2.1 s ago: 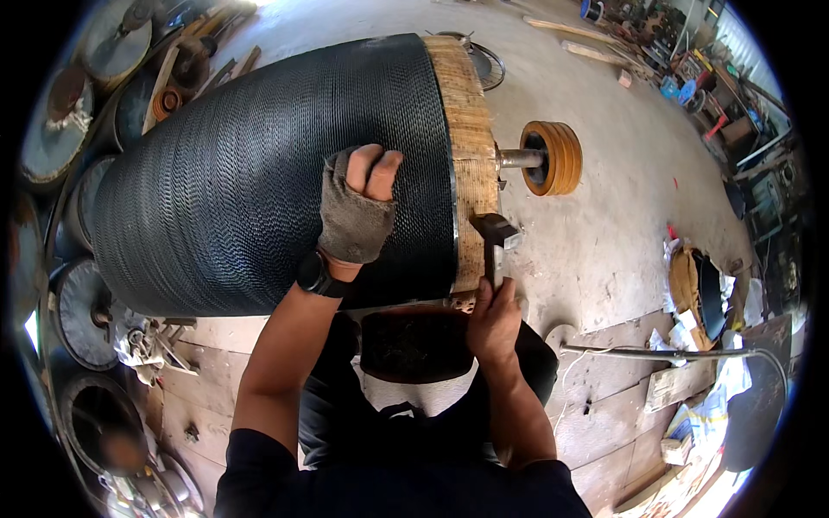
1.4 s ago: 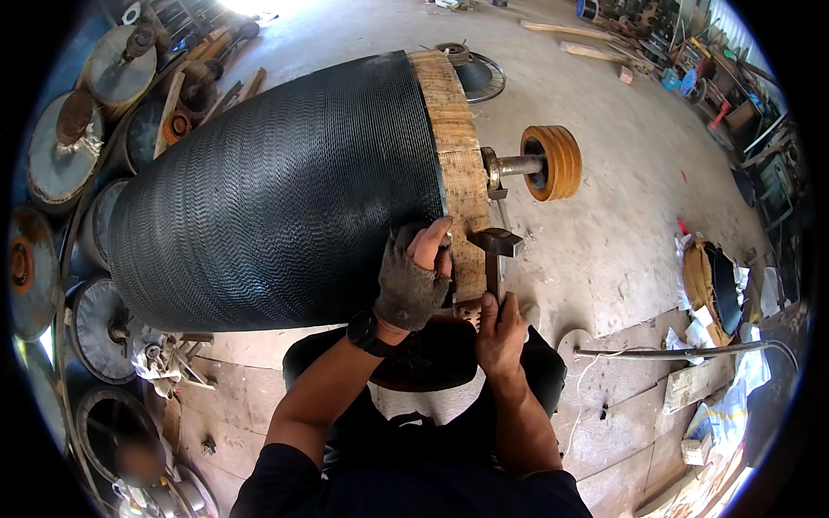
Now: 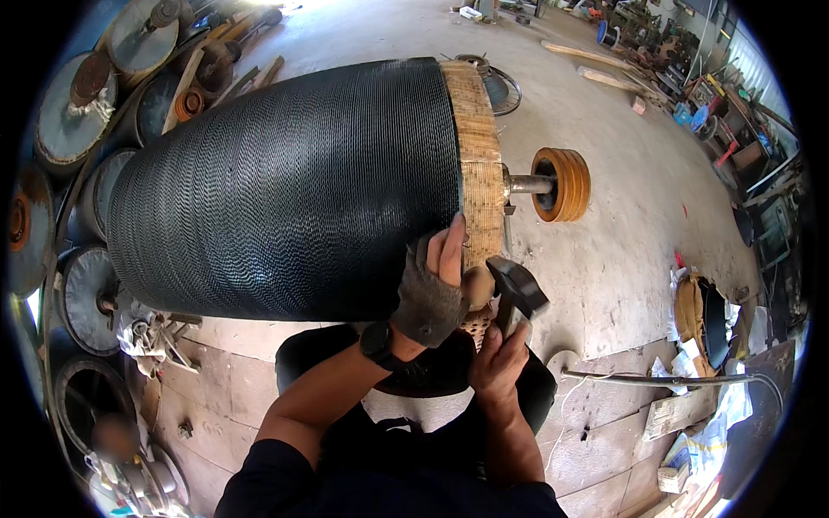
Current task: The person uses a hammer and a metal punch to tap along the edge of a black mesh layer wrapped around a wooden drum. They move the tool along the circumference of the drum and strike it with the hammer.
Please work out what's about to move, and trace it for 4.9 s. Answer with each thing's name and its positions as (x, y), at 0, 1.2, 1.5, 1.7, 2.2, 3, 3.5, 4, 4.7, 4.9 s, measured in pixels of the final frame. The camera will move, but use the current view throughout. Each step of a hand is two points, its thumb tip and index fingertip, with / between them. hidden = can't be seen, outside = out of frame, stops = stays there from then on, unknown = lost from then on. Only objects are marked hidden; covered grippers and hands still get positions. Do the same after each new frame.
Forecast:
steel hammer with a short handle: (513, 299) (494, 277) (498, 275) (527, 299) (501, 275) (514, 286) (529, 296) (500, 285) (504, 275) (534, 317)
left hand: (469, 272)/(453, 215) (454, 372)/(451, 364) (452, 374)/(452, 365) (455, 375)/(449, 370) (466, 377)/(459, 368) (422, 246)/(425, 231) (419, 206)/(428, 181) (416, 210)/(428, 189) stops
right hand: (486, 325)/(503, 316) (489, 318)/(494, 328) (485, 312)/(495, 321) (499, 326)/(496, 335) (484, 313)/(493, 320) (491, 321)/(498, 323) (493, 316)/(498, 321) (484, 323)/(491, 330) (488, 308)/(495, 318) (492, 327)/(497, 324)

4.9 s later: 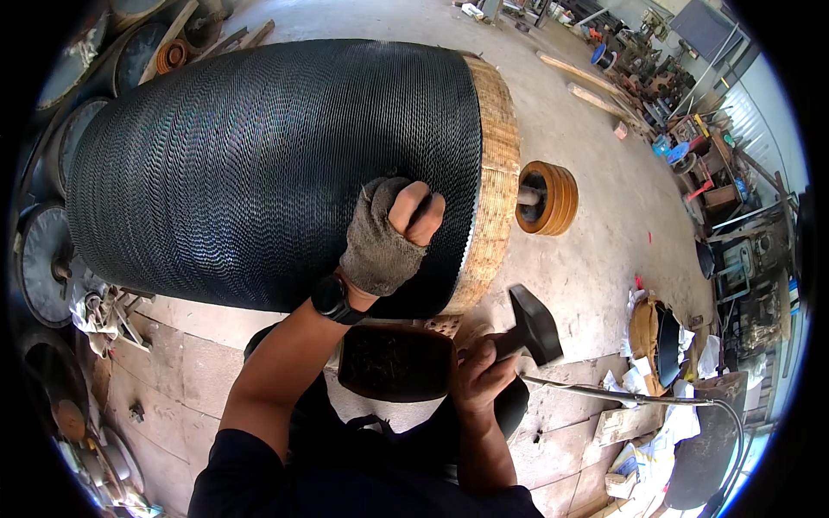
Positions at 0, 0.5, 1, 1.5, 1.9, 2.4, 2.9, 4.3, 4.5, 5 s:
steel hammer with a short handle: (523, 332) (498, 287) (496, 285) (487, 282) (488, 283) (486, 286) (491, 288) (480, 291) stops
wooden drum wrapped in black mesh: (298, 174) (298, 174) (301, 172) (279, 170) stops
left hand: (426, 215)/(445, 198) (430, 213)/(442, 198) (417, 186)/(441, 172) (454, 277)/(472, 261) (449, 278)/(475, 259) (454, 275)/(482, 246) (445, 281)/(474, 245) (465, 280)/(476, 237) stops
right hand: (481, 337)/(485, 334) (474, 320)/(483, 328) (477, 318)/(477, 329) (472, 317)/(474, 322) (471, 319)/(473, 327) (467, 323)/(472, 326) (479, 324)/(473, 333) (470, 333)/(486, 314) (473, 331)/(480, 330) (471, 331)/(477, 334)

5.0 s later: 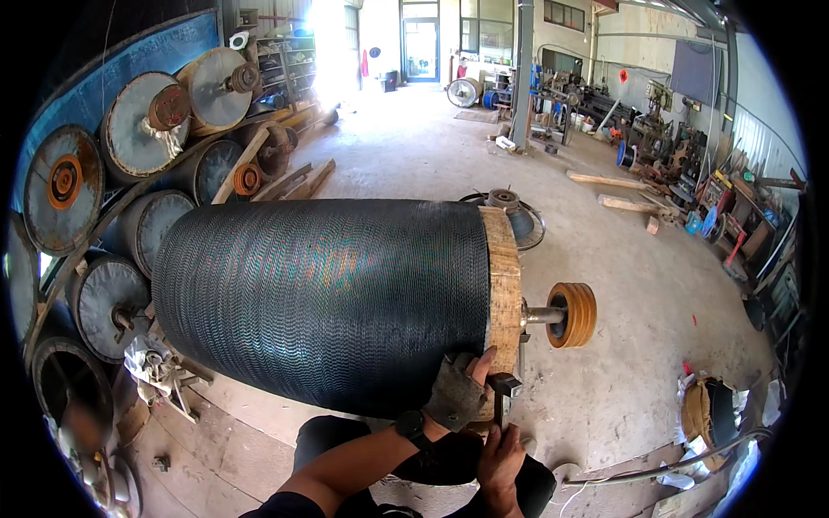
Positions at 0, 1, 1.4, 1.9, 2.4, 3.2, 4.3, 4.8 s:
right hand: (495, 428)/(502, 431) (495, 426)/(503, 430) (495, 428)/(502, 433) (495, 428)/(504, 427) (495, 427)/(500, 433) (493, 431)/(509, 414) stops

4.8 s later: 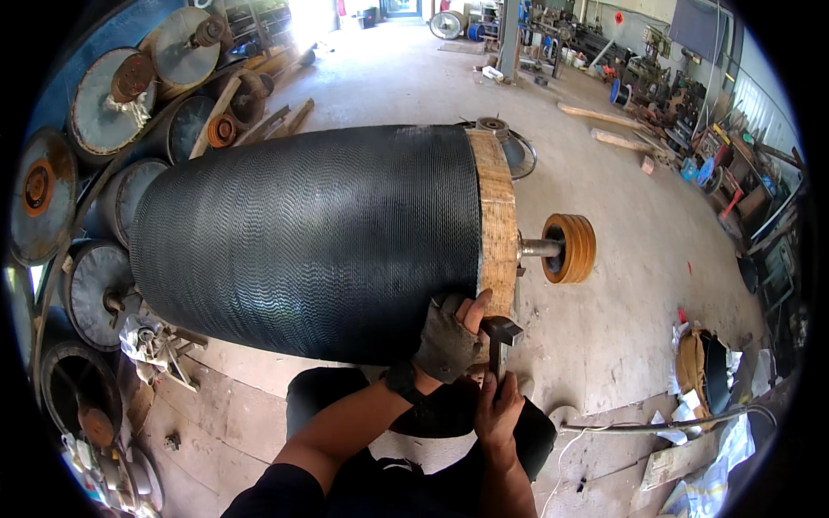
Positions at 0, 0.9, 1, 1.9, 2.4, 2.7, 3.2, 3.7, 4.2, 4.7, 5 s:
steel hammer with a short handle: (500, 341) (498, 340) (497, 340) (502, 343) (505, 342) (504, 342) (509, 340) (508, 331) (535, 359) (509, 343) (535, 367)
left hand: (481, 332)/(487, 288) (479, 330)/(488, 287) (479, 331)/(488, 286) (481, 329)/(486, 286) (482, 325)/(487, 285) (481, 327)/(489, 287) (483, 325)/(488, 285) (483, 323)/(491, 283) (462, 359)/(472, 327) (450, 414)/(450, 404) (452, 415)/(450, 406)
right hand: (489, 378)/(508, 355) (490, 374)/(492, 380) (490, 374)/(492, 381) (492, 374)/(495, 383) (493, 375)/(499, 383) (492, 375)/(499, 380) (497, 375)/(504, 381) (503, 372)/(515, 376) (511, 379)/(518, 384) (504, 378)/(507, 384) (510, 387)/(510, 389)

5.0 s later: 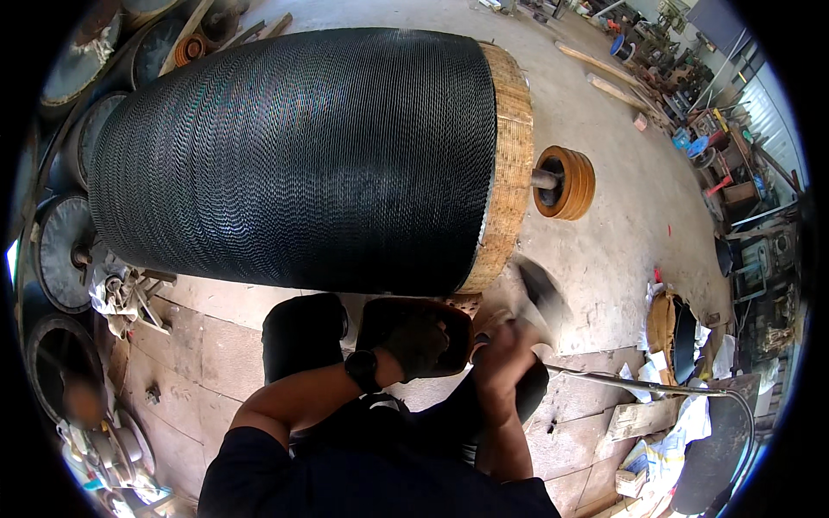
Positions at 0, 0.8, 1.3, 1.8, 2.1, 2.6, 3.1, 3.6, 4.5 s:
steel hammer with a short handle: (532, 304) (536, 310) (511, 290) (575, 359) (540, 312) (529, 292) (517, 273) (495, 269) (507, 269)
wooden drum wrapped in black mesh: (313, 159) (313, 159) (313, 159) (313, 159) (313, 159) (313, 159) (313, 159) (334, 150) (319, 156)
left hand: (437, 348)/(434, 338) (452, 342)/(452, 330) (445, 184)/(461, 169) (448, 170)/(463, 154) (450, 166)/(464, 147) (446, 160)/(462, 142) (448, 157)/(458, 141) (439, 142)/(459, 127) (468, 236)/(490, 213)
right hand: (506, 324)/(505, 326) (493, 321)/(497, 325) (496, 325)/(493, 331) (512, 332)/(506, 332) (504, 332)/(502, 335) (497, 312)/(498, 319) (499, 310)/(497, 319) (479, 304)/(492, 302) (494, 304)/(498, 299)

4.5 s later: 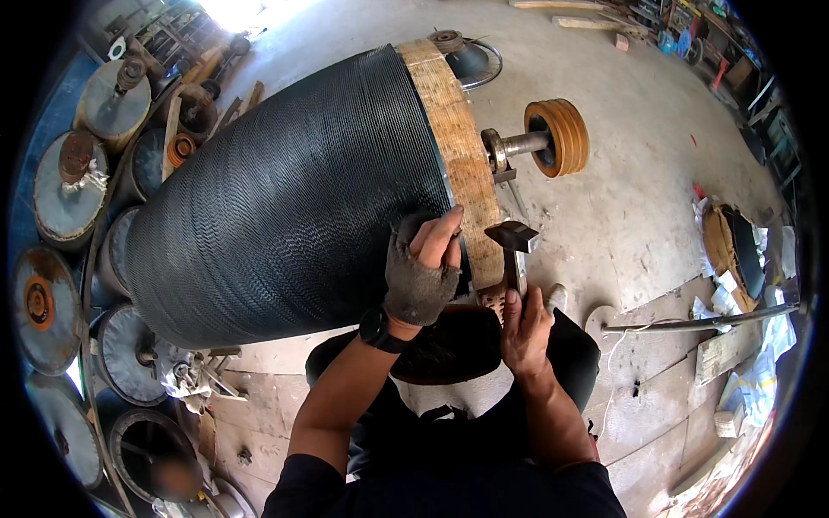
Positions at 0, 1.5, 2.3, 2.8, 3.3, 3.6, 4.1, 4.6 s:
steel hammer with a short handle: (514, 251) (567, 261) (509, 230) (556, 253) (543, 245) (566, 264) (553, 248) (508, 242)
left hand: (449, 236)/(456, 207) (484, 348)/(481, 331) (496, 353)/(486, 342) (417, 252)/(418, 233) (382, 197)/(382, 175) (381, 195)/(381, 170) (383, 189)/(385, 161) (352, 178)/(359, 146)
right hand: (510, 292)/(516, 285) (532, 288)/(532, 289) (514, 278)/(519, 290) (532, 294)/(526, 302) (520, 289)/(528, 289) (516, 287)/(522, 289) (522, 290)/(525, 288) (505, 283)/(518, 279)

